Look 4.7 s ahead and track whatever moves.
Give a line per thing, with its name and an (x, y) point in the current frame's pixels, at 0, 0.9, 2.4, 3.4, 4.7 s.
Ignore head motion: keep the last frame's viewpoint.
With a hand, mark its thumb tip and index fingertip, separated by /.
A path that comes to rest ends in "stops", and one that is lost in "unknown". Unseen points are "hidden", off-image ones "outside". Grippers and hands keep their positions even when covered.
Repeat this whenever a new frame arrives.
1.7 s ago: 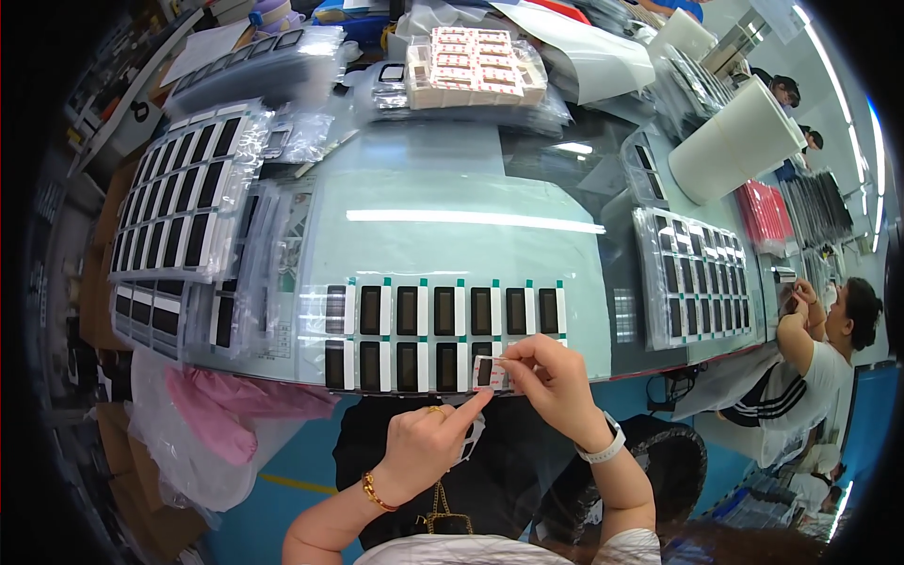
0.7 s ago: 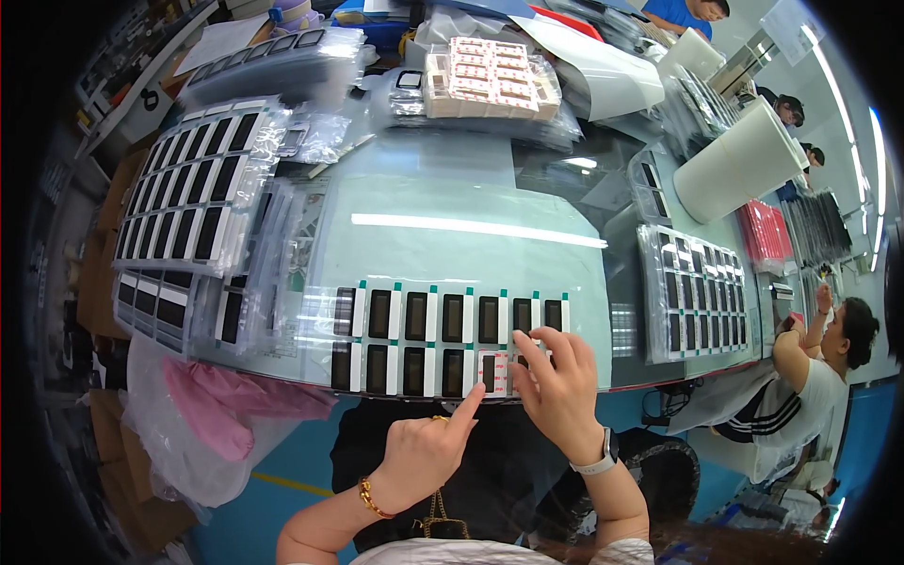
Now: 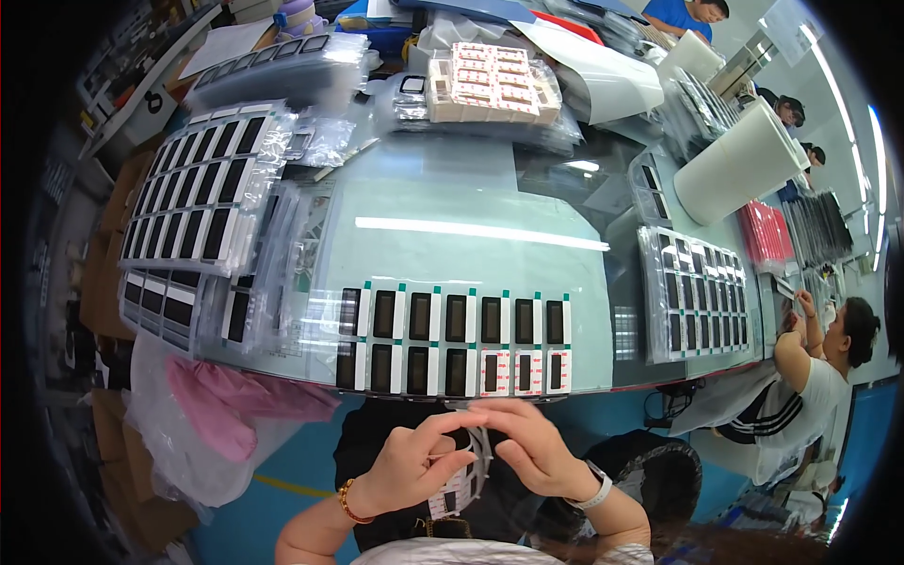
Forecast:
white sticker backing sheet: (460, 477) (474, 448) (404, 449) (396, 444) (460, 452)
red-printed white adhesive frame: hidden (491, 417) (465, 376) (464, 374) (457, 373)
left hand: (468, 452)/(474, 412) (441, 450)/(434, 452) (450, 424)/(454, 406) (450, 414)/(452, 378) (430, 428)/(442, 422)
right hand: (493, 440)/(478, 413) (512, 404)/(511, 401) (481, 363)/(481, 361) (482, 357)/(483, 350) (487, 443)/(487, 438)

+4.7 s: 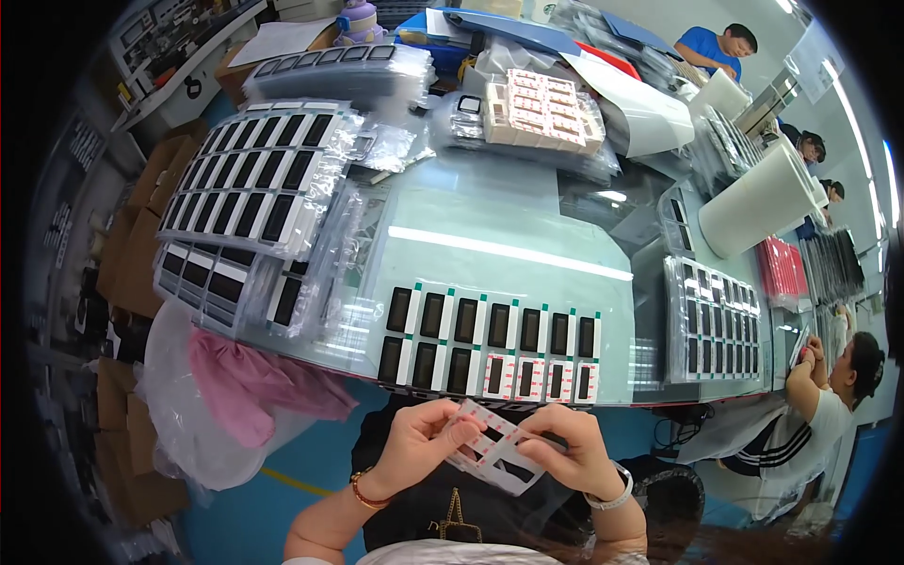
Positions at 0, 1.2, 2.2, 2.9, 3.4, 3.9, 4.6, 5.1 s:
white sticker backing sheet: (494, 449) (467, 473) (432, 464) (430, 458) (434, 453) stops
red-printed white adhesive frame: (487, 425) (487, 441) (474, 378) (473, 378) (471, 378) (472, 382) (469, 377) (471, 374)
left hand: (470, 424)/(479, 420) (483, 443)/(480, 436) (444, 423)/(439, 419) (442, 418)/(447, 404) (445, 419)/(456, 399) (442, 412)/(454, 394) (456, 416)/(470, 396) (446, 413)/(456, 388)
right hand: (522, 442)/(521, 437) (515, 428)/(516, 404) (495, 369)/(495, 368) (489, 365)/(489, 364) (489, 366)/(489, 365) (483, 369)/(485, 367) (489, 367)/(491, 364) (491, 362)/(495, 355)

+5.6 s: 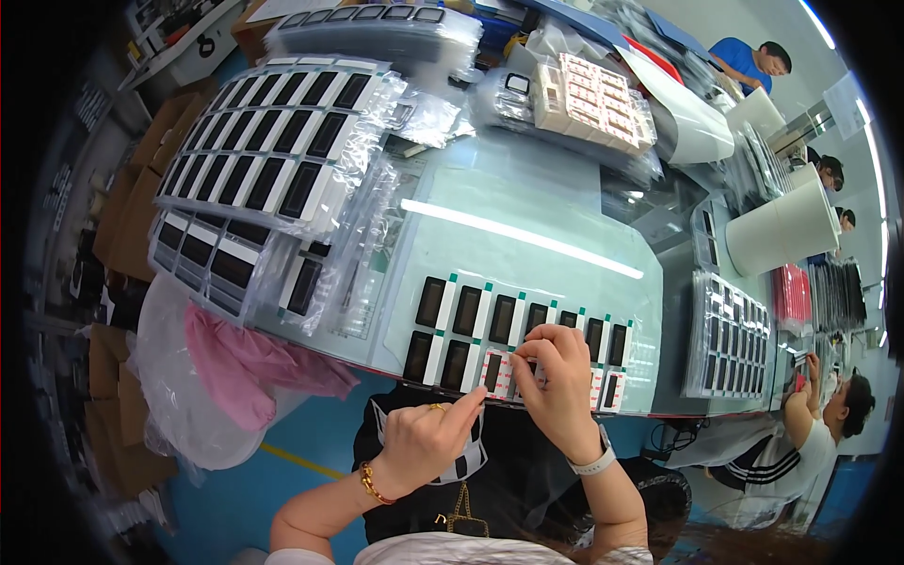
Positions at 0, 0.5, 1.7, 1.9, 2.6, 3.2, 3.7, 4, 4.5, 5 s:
white sticker backing sheet: (445, 445) (438, 452) (446, 482) (432, 470) (430, 462) (432, 454) (423, 463) stops
red-printed white adhesive frame: hidden hidden (464, 451) (467, 448) (465, 372) (466, 371) (463, 369) stops
left hand: (473, 410)/(481, 388) (461, 401)/(488, 345) (449, 431)/(450, 431) (425, 412)/(426, 418) (438, 413)/(437, 403) (440, 411)/(447, 390) (447, 409)/(457, 391) (444, 408)/(450, 385) (447, 390)/(452, 354) (460, 388)/(481, 361)
right hand: (517, 359)/(523, 353) (534, 388)/(506, 358) (484, 448)/(483, 438) (493, 425)/(496, 421) (493, 357)/(493, 358) (492, 357)/(491, 355) (489, 357)/(492, 357) (487, 353)/(492, 352) (484, 350)/(491, 347) (504, 376)/(497, 357)

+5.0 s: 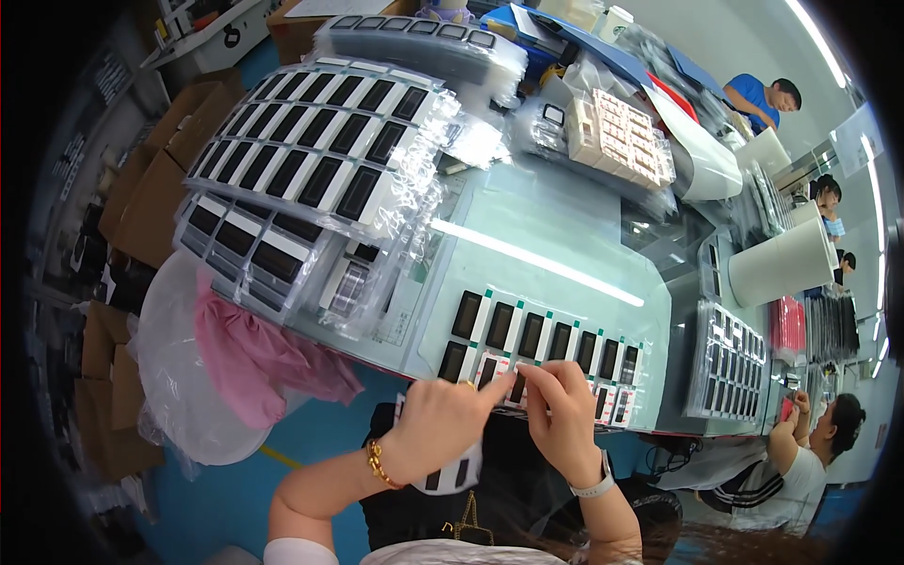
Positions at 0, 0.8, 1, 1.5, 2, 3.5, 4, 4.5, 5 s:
white sticker backing sheet: (444, 462) (466, 485) (452, 482) (414, 462) (413, 456) (412, 443) (407, 441) (496, 496) (562, 491)
red-printed white adhesive frame: hidden (477, 456) (465, 451) (464, 372) (461, 372) (456, 366) stops
left hand: (485, 398)/(507, 372) (469, 454)/(469, 450) (445, 425)/(446, 431) (426, 405)/(422, 399) (431, 408)/(430, 396) (442, 387)/(447, 360) (443, 374)/(451, 344) (501, 448)/(510, 417) (561, 474)/(564, 471)
right hand: (528, 387)/(524, 369) (498, 446)/(493, 436) (487, 451)/(486, 444) (487, 361)/(486, 361) (484, 363)/(483, 360) (483, 359)/(482, 350) (468, 402)/(465, 363) (505, 455)/(497, 465) (575, 463)/(563, 458)

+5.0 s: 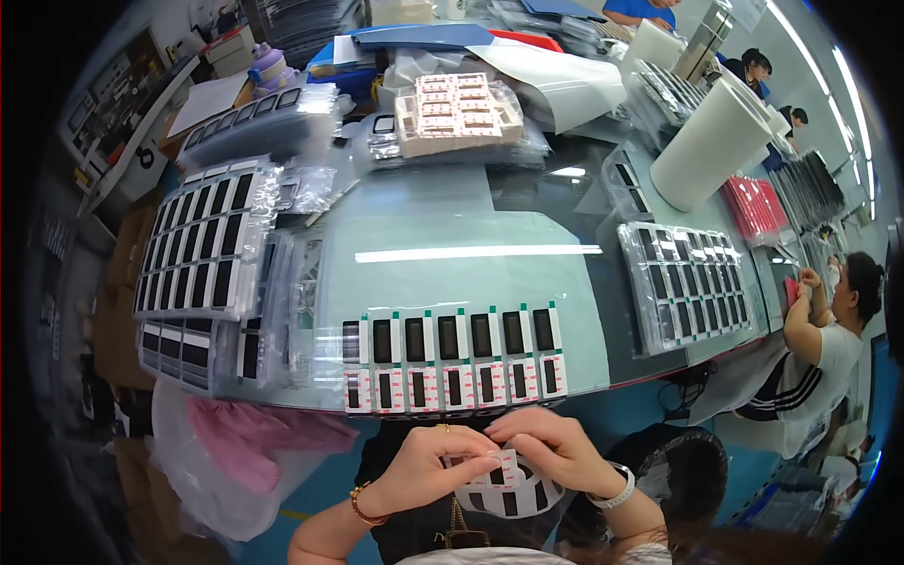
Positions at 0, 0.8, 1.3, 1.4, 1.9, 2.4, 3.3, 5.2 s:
white sticker backing sheet: (501, 483) (547, 462) (560, 417) (559, 417) (555, 431) (551, 425) (550, 424) (546, 415)
red-printed white adhesive frame: (500, 468) (551, 426) (586, 355) (574, 341) (548, 335) stops
left hand: (490, 466)/(495, 462) (527, 421)/(531, 424) (535, 401)/(521, 398) (534, 396)/(520, 393) (544, 400)/(545, 390) (524, 391)/(534, 365) (516, 396)/(539, 356) (513, 365)/(527, 324)
right hand: (508, 451)/(497, 448) (563, 414)/(558, 407) (603, 347)/(605, 336) (590, 332)/(591, 322) (560, 327)/(559, 322) (556, 328)/(555, 323) (554, 329)/(554, 324) (554, 351)/(541, 318)

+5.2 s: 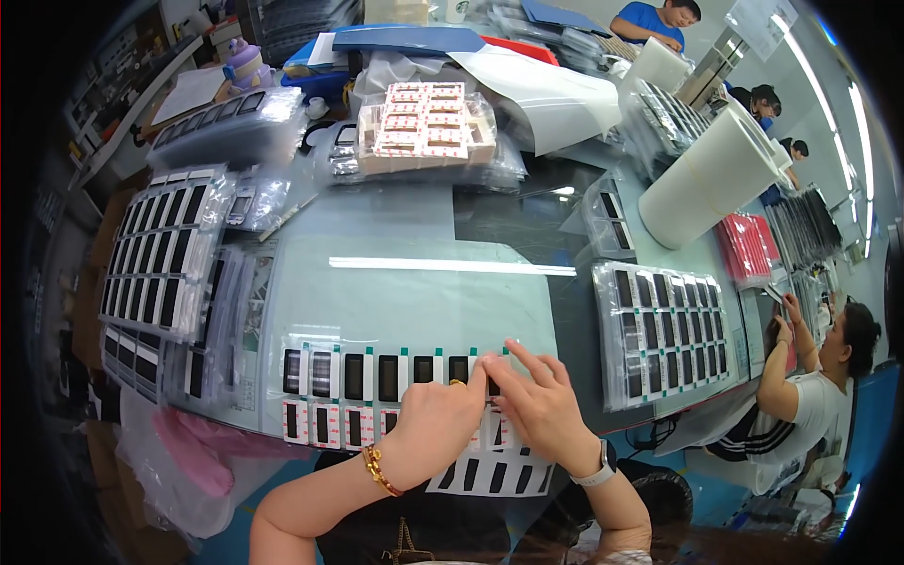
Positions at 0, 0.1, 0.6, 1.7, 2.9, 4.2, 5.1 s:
white sticker backing sheet: (492, 463) (490, 464) (517, 512) (435, 484) (439, 469) (441, 474) (454, 472)
red-printed white adhesive frame: hidden hidden (485, 493) (468, 379) stops
left hand: (462, 407)/(481, 366) (469, 415)/(483, 374) (481, 471)/(484, 471) (445, 447)/(451, 426) (426, 435)/(452, 401) (434, 430)/(453, 397) (448, 443)/(463, 417)
right hand: (507, 397)/(494, 362) (506, 409)/(496, 372) (497, 467)/(496, 479) (485, 360)/(488, 357) (481, 364)/(484, 359) (480, 359)/(484, 355) (507, 390)/(478, 358)

